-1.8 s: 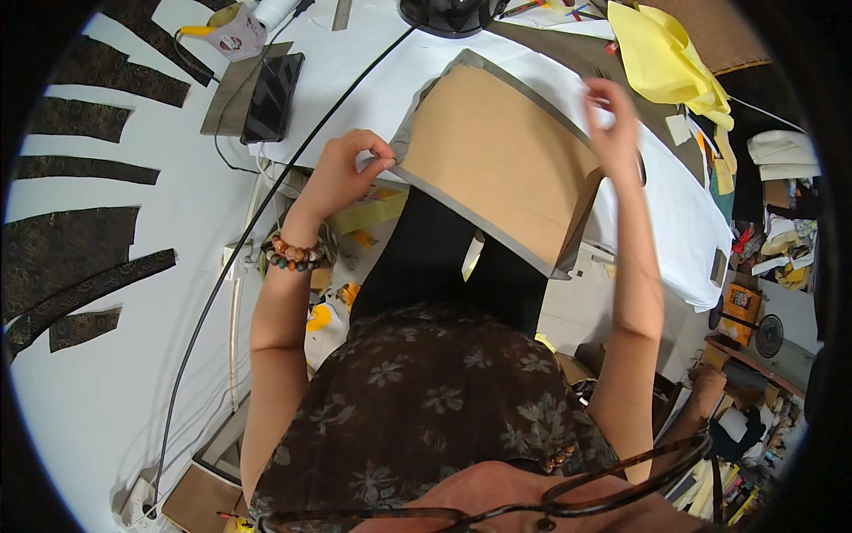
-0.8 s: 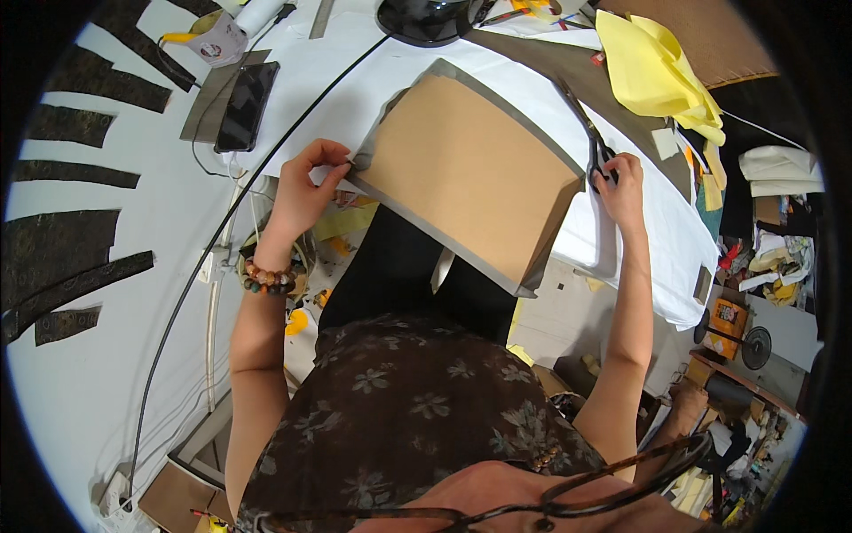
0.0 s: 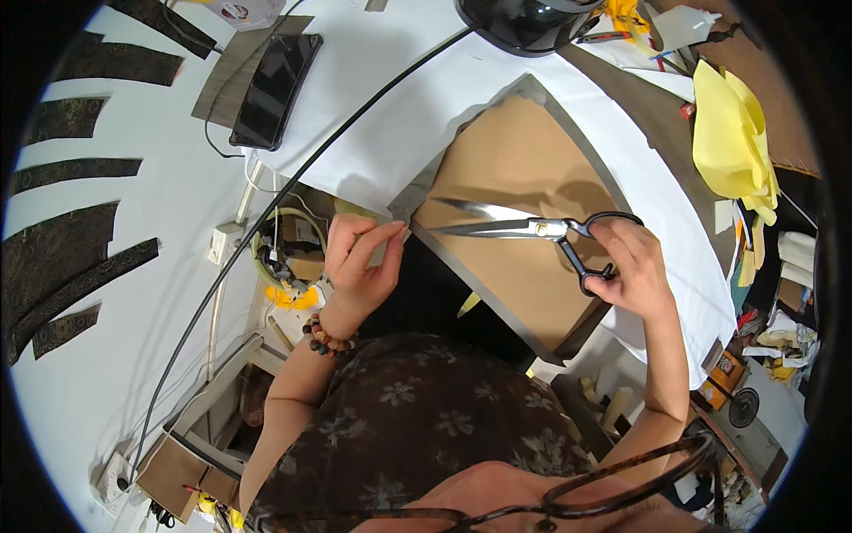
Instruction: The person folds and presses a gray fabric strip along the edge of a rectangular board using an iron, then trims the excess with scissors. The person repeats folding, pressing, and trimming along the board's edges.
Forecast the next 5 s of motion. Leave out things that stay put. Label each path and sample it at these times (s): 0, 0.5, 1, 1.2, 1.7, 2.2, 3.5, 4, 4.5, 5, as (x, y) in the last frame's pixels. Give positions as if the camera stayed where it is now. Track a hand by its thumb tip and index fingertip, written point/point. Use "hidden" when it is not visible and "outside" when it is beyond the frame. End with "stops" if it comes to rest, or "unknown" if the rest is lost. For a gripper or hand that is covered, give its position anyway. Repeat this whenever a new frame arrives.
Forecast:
tan board with gray fabric edges: (516, 213) (510, 187) (511, 192) (512, 220) (512, 220) (512, 220) (536, 221) (565, 234) (637, 306) (690, 378)
large black scissors: (546, 229) (501, 211) (503, 216) (563, 194) (676, 223) (666, 238) stops
left hand: (398, 230)/(396, 223) (405, 235)/(403, 227) (407, 239)/(407, 232) (384, 259)/(385, 257) (282, 253)/(282, 259) (282, 253)/(284, 254) (378, 201)/(397, 224) (423, 219)/(426, 246) (559, 315)/(566, 270) (623, 438)/(656, 374)
right hand: (584, 273)/(599, 227) (550, 254)/(553, 206) (558, 250)/(554, 210) (598, 234)/(604, 205) (670, 259)/(679, 249) (543, 235)/(539, 216) (465, 188)/(479, 196) (510, 207)/(509, 202) (690, 300)/(653, 268) (678, 411)/(656, 392)

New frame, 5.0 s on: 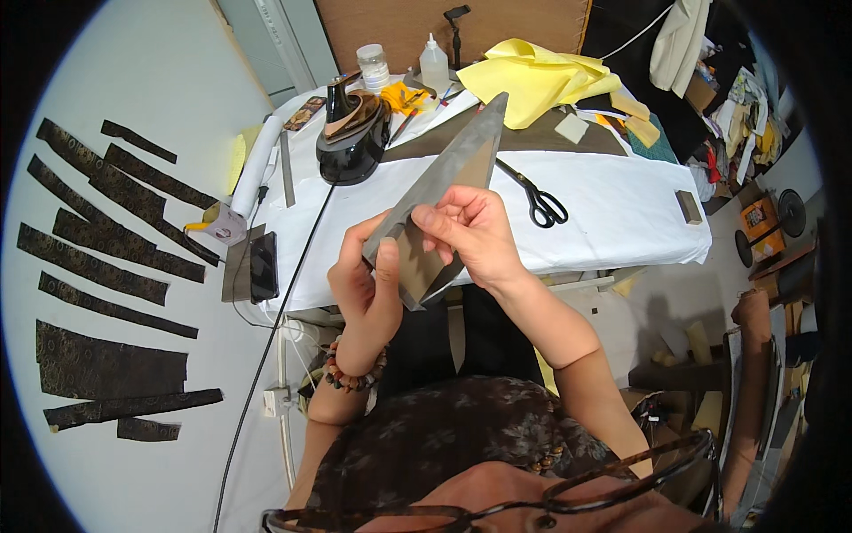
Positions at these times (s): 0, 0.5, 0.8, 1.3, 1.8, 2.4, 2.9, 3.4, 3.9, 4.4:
tan board with gray fabric edges: (434, 200) (437, 198) (443, 197) (434, 201) (438, 199) (417, 202) (418, 198) (417, 199) (421, 204) (422, 192)
large black scissors: (527, 187) (527, 187) (527, 187) (527, 187) (528, 188) (533, 229) (455, 245) (456, 244) (566, 195) (569, 199)
left hand: (389, 241)/(392, 216) (387, 239)/(387, 217) (409, 229)/(398, 217) (391, 232)/(383, 216) (388, 212)/(383, 190) (341, 196)/(353, 175) (322, 214)/(357, 179) (276, 228)/(357, 177) (339, 212)/(362, 175) (372, 207)/(385, 174)
right hand: (415, 210)/(422, 222) (417, 217)/(433, 227) (419, 220)/(433, 226) (421, 214)/(427, 219) (541, 216)/(543, 202) (531, 270)/(537, 251) (468, 287)/(475, 253) (477, 284)/(475, 257) (575, 226)/(582, 214) (416, 200)/(410, 214)

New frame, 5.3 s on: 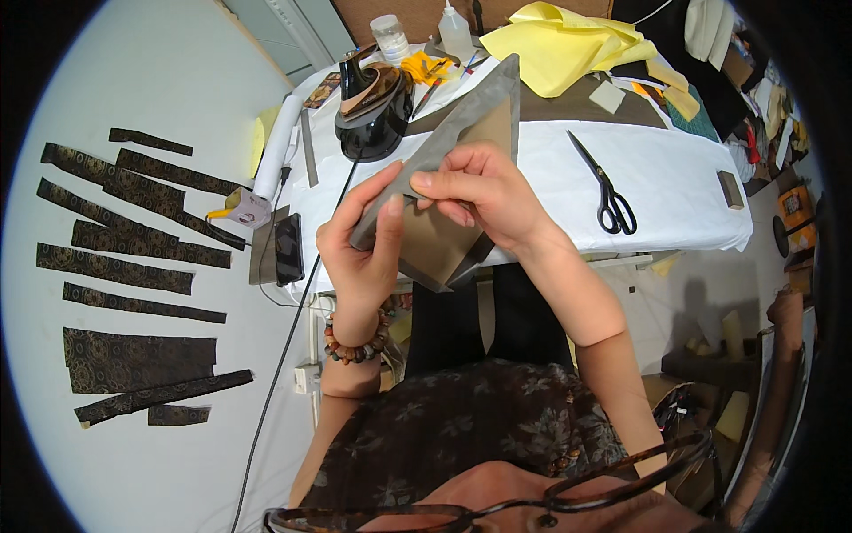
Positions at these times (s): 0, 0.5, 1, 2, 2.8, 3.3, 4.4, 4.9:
tan board with gray fabric edges: (446, 173) (443, 188) (456, 168) (454, 164) (458, 164) (461, 166) (461, 193) (465, 202)
left hand: (394, 202)/(380, 165) (382, 183)/(410, 160) (375, 179)/(406, 158) (399, 202)/(402, 162) (404, 204)/(405, 168) (404, 188)/(400, 166) (426, 197)/(425, 178) (446, 188)/(436, 187)
right hand: (417, 175)/(425, 201) (447, 159)/(442, 202) (406, 212)/(425, 209) (422, 190)/(427, 197) (415, 190)/(432, 207) (429, 189)/(434, 205) (466, 165)/(464, 181) (464, 174)/(474, 191)

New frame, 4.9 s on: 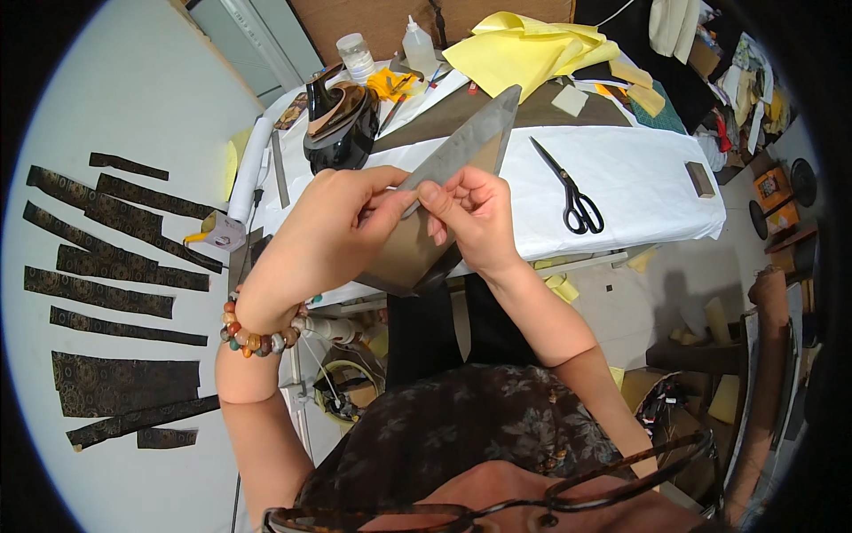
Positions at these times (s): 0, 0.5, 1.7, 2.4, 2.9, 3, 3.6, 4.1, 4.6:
tan board with gray fabric edges: (423, 213) (430, 213) (407, 208) (406, 209) (413, 210) (414, 209) (424, 195) stops
left hand: (403, 200)/(395, 200) (401, 211)/(409, 179) (389, 224)/(374, 178) (367, 231)/(381, 182) (429, 199)/(453, 132) (428, 198)/(453, 130) (422, 203)/(441, 120) (415, 177)/(433, 141) (406, 184)/(429, 139)
right hand: (421, 186)/(432, 202) (419, 188)/(425, 203) (429, 189)/(441, 202) (416, 179)/(427, 196) (416, 185)/(422, 197) (417, 184)/(420, 194) (437, 158)/(439, 182) (433, 157)/(437, 182) (455, 146)/(450, 166)

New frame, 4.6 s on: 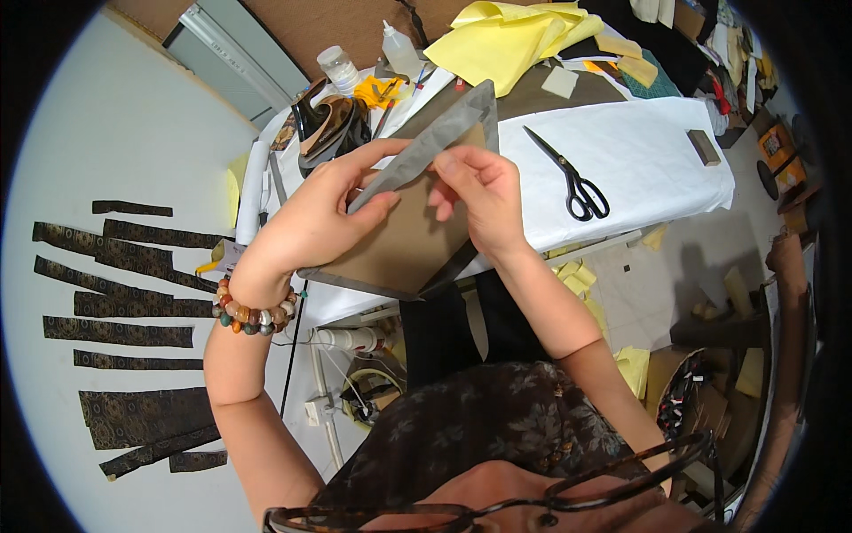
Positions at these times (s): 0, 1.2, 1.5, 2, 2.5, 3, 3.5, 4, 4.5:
tan board with gray fabric edges: (410, 211) (425, 203) (428, 200) (434, 203) (434, 205) (432, 206) (433, 203) (361, 218) (325, 229)
left hand: (390, 200)/(408, 151) (427, 169)/(435, 136) (452, 124)/(467, 97) (450, 132)/(475, 91) (447, 131)/(465, 94) (466, 112)/(450, 111) (461, 138)/(453, 113) (349, 287)/(309, 238) (334, 305)/(296, 250)
right hand: (435, 153)/(434, 174) (460, 127)/(464, 149) (460, 130)/(463, 155) (486, 115)/(473, 140) (475, 122)/(476, 138) (465, 124)/(471, 148) (499, 99)/(482, 92) (373, 69)/(357, 76) (323, 93)/(308, 85)

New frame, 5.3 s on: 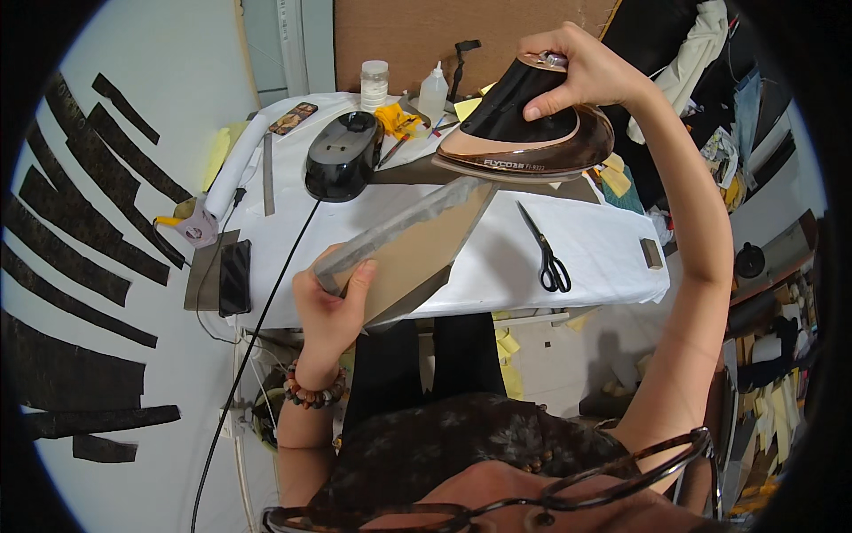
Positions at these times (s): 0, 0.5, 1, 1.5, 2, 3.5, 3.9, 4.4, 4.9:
tan board with gray fabric edges: (406, 251) (400, 261) (406, 284) (399, 257) (402, 269) (437, 250) (428, 250) (443, 228) (450, 231)
black and copper cordless iron: (526, 131) (451, 155) (357, 213) (497, 146) (437, 174) (524, 198) (484, 253) (543, 139) (518, 191)
left hand: (370, 260)/(366, 254) (374, 257)/(364, 250) (375, 271)/(361, 250) (375, 257)/(368, 255) (365, 257)/(360, 256) (449, 128)/(493, 145) (431, 126)/(460, 127) (454, 94)/(468, 105) (444, 101)/(457, 104)
right hand: (525, 119)/(545, 74) (461, 142)/(494, 81) (339, 217)/(351, 133) (510, 139)/(541, 76) (455, 170)/(483, 106) (569, 176)/(564, 177) (525, 218)/(520, 230) (588, 119)/(579, 123) (556, 195)/(558, 184)

